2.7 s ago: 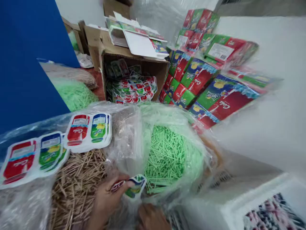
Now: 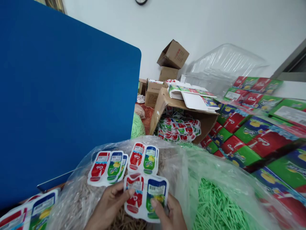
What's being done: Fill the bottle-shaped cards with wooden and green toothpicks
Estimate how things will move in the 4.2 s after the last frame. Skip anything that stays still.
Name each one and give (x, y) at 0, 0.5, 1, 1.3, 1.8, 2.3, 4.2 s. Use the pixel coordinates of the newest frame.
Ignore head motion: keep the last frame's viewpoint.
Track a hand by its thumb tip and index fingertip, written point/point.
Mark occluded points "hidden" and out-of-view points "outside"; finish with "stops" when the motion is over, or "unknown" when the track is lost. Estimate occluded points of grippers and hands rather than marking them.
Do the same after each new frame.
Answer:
bottle-shaped Cola/Sprite card: (145, 197) (143, 161) (143, 160) (140, 163) hidden hidden (157, 156)
stack of bottle-shaped cards: (143, 159) (143, 159) (143, 163) (140, 166) (137, 172) (149, 159) (155, 153)
left hand: (136, 189)/(140, 185) (140, 153)/(136, 146) (145, 149)/(142, 155) (145, 152)/(143, 160) (127, 188)/(133, 150) (141, 176)/(141, 142) unknown
right hand: (154, 196)/(151, 189) (147, 158)/(150, 153) (147, 154)/(148, 157) (143, 158)/(143, 157) (139, 192)/(149, 171) (148, 175)/(164, 147) (161, 166)/(164, 146)

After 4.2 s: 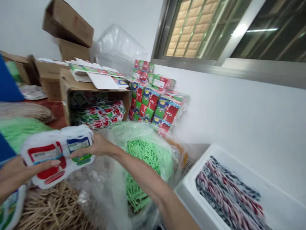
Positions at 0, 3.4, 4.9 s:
stack of bottle-shaped cards: (59, 155) (274, 212) hidden
right hand: (70, 163)/(70, 141) (271, 208)/(267, 211) unknown

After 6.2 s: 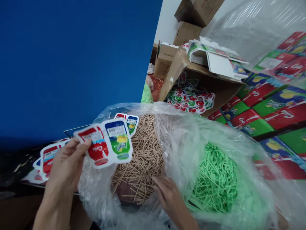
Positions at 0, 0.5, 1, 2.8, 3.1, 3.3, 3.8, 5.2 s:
bottle-shaped Cola/Sprite card: (105, 143) (135, 187) (123, 186) (154, 214) (128, 163) (126, 160) (139, 146) (150, 175)
bunch of wooden toothpicks: hidden hidden hidden hidden (149, 192) (147, 191) (158, 169) (162, 153)
left hand: (94, 138)/(91, 136) (127, 179)/(125, 172) (119, 179)/(121, 171) (151, 197)/(161, 198) (119, 157)/(118, 155) (117, 157)/(116, 153) (136, 149)/(131, 144) (150, 169)/(146, 172)
right hand: (155, 185)/(149, 178) (157, 207)/(156, 216) (154, 199)/(149, 186) unknown

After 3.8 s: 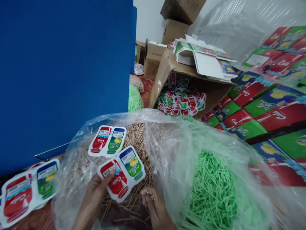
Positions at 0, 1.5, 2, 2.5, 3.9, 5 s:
bottle-shaped Cola/Sprite card: (122, 173) (137, 207) (137, 207) (137, 209) (139, 207) (158, 193)
bunch of wooden toothpicks: (149, 194) (150, 178) (147, 177) hidden (153, 180) hidden
left hand: (120, 174)/(116, 166) (138, 197)/(134, 200) (135, 192)/(135, 193) (137, 193)/(137, 192) (138, 197)/(140, 192) (145, 173)/(147, 176)
right hand: (148, 197)/(139, 195) (150, 170)/(146, 173) (147, 174)/(140, 173) unknown

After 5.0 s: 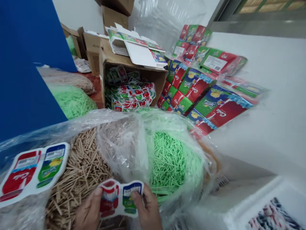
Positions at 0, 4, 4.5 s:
bottle-shaped Cola/Sprite card: (120, 198) (156, 184) (155, 184)
left hand: (99, 186)/(108, 186) (158, 181)/(156, 183) (159, 179)/(160, 182)
right hand: (135, 193)/(130, 195) (165, 137)/(159, 140) (160, 141)/(158, 143)

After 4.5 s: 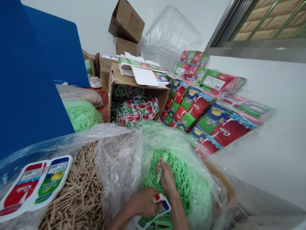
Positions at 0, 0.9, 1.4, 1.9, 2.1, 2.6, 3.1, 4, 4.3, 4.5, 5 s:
bottle-shaped Cola/Sprite card: (155, 210) (156, 207) (161, 210) (159, 190) (159, 193) (120, 205) (111, 223) (140, 221) (134, 222) (137, 219) (148, 216)
bunch of green toothpicks: (162, 166) (167, 167) (165, 169) (165, 175) (165, 178) (165, 184) (154, 196) (162, 193) (163, 194) (162, 194) (160, 196)
left hand: (160, 204)/(161, 208) (162, 202)/(161, 206) (159, 209)/(159, 215) (157, 193)/(167, 193) (154, 196)/(166, 193) (125, 187)/(123, 188) (118, 213)/(115, 211) (144, 210)/(143, 217) (139, 209)/(139, 214) (139, 211)/(136, 219) (143, 212)/(146, 221)
right hand: (161, 158)/(159, 160) (168, 156)/(167, 157) (161, 172)/(159, 174) (156, 185)/(152, 176) (154, 188)/(150, 179) (161, 186)/(156, 182) (150, 198)/(145, 194) (162, 185)/(160, 186) (164, 184)/(163, 185) (163, 185)/(161, 185) (157, 185)/(155, 188)

